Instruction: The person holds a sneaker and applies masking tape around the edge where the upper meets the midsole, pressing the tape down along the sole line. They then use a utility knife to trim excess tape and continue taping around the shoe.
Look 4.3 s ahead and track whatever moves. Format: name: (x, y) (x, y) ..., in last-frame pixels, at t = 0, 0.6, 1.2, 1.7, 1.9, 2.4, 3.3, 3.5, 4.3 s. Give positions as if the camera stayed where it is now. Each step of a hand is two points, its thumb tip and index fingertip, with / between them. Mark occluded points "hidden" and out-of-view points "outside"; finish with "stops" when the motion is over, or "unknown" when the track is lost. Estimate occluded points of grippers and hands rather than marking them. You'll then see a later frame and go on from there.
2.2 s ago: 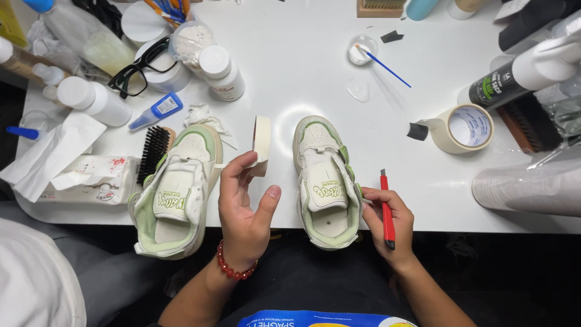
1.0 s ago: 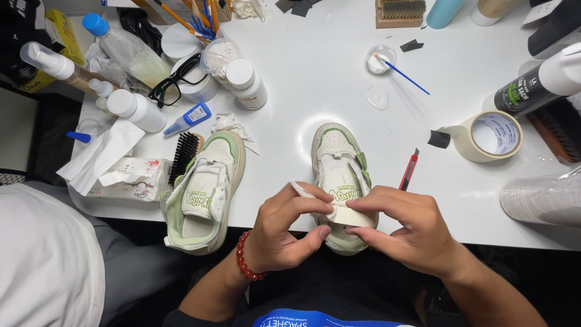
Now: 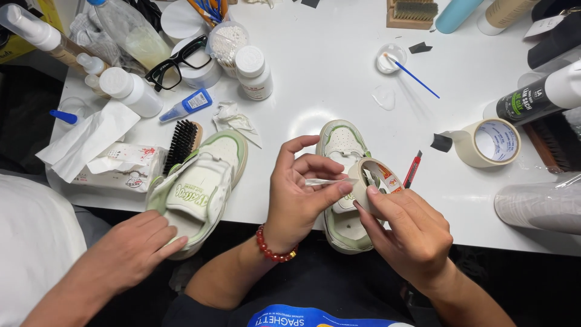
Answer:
narrow masking tape roll with orange core: (376, 188) (353, 208) (357, 202) (333, 236) (329, 240) (334, 203) (338, 230) (341, 214) (343, 222)
left hand: (341, 182)/(318, 141) (347, 189)/(332, 156) (344, 194)/(341, 184) (338, 209)/(339, 208) (337, 207)/(336, 209) (313, 192)/(317, 199) (332, 209)/(331, 209) (290, 188)/(297, 192) (333, 201)/(335, 203)
right hand: (361, 203)/(370, 187) (361, 188)/(373, 172) (358, 192)/(353, 192) (358, 207)/(353, 207) (355, 211)/(351, 209) (359, 210)/(361, 208) (351, 216)/(354, 215) (365, 208)/(368, 208) (349, 213)/(352, 211)

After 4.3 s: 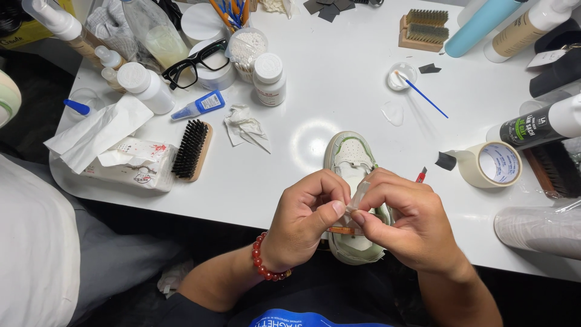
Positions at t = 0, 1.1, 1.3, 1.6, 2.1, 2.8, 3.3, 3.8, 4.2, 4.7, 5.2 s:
white and green sneaker: (354, 195) (354, 195) (354, 195) (354, 195) (354, 195) (354, 195) (354, 195) (354, 195) (354, 195) (343, 217) (348, 227)
narrow masking tape roll with orange core: (350, 228) (342, 217) (327, 212) (328, 216) (326, 226) (322, 235) (324, 228) (338, 226) (455, 243) (416, 253) (389, 256)
left hand: (341, 206)/(342, 208) (339, 204)/(338, 200) (344, 207)/(341, 203) (322, 197)/(326, 194) (339, 197)/(339, 195) (337, 200)/(336, 194) (338, 203)/(336, 199) (357, 189)/(355, 184) (377, 117)/(373, 104) (346, 162)/(346, 144) (338, 195)/(346, 170)
right hand: (357, 219)/(360, 217) (368, 216)/(361, 201) (357, 205)/(355, 201) (351, 201)/(349, 201) (351, 203)/(350, 205) (347, 195)/(351, 188) (350, 196)/(349, 195) (356, 204)/(350, 181) (447, 193)/(446, 190) (403, 206)/(395, 205) (377, 221)/(378, 205)

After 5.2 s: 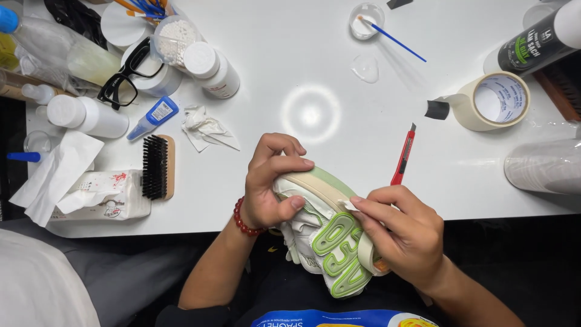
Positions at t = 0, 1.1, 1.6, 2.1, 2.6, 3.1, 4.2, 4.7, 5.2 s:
narrow masking tape roll with orange core: (376, 252) (390, 275) (381, 251) (390, 258) (393, 269) (384, 268) (380, 270) (377, 272) (377, 275)
left hand: (304, 199)/(309, 166) (336, 247)/(336, 241) (331, 238)/(331, 237) (333, 238)/(329, 239) (331, 235)/(329, 230) (326, 236)/(327, 229) (321, 233)/(335, 232) (324, 237)/(336, 236) (321, 237)/(336, 230)
right hand: (360, 211)/(355, 196) (359, 238)/(354, 225) (360, 236)/(360, 227) (360, 234)/(359, 229) (352, 234)/(347, 229) (354, 228)/(351, 222) (350, 224)/(345, 223) (351, 237)/(350, 231) (352, 241)/(344, 231)

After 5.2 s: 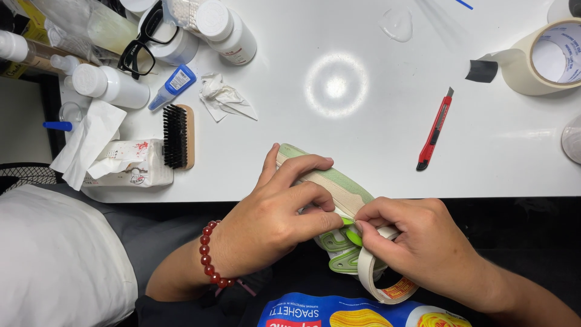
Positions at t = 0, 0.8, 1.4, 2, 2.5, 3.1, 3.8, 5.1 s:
white and green sneaker: (332, 208) (326, 210) (309, 222) (302, 222) (298, 220) (301, 219) stops
narrow masking tape roll with orange core: (388, 268) (392, 263) (383, 257) (364, 268) (363, 267) (369, 258) (371, 255) (368, 246)
left hand: (323, 228)/(339, 222) (319, 224)/(327, 207) (314, 225)/(306, 216) (302, 243)/(300, 238) (288, 231)/(289, 226) (294, 223)/(296, 214) (293, 224)/(291, 218) (299, 211)/(294, 195)
right hand: (361, 230)/(354, 219) (359, 215)/(351, 221) (354, 223)/(352, 221) (348, 247)/(339, 236) (346, 240)/(340, 233) (347, 229)/(344, 218) (356, 216)/(353, 216) (352, 195)/(347, 200)

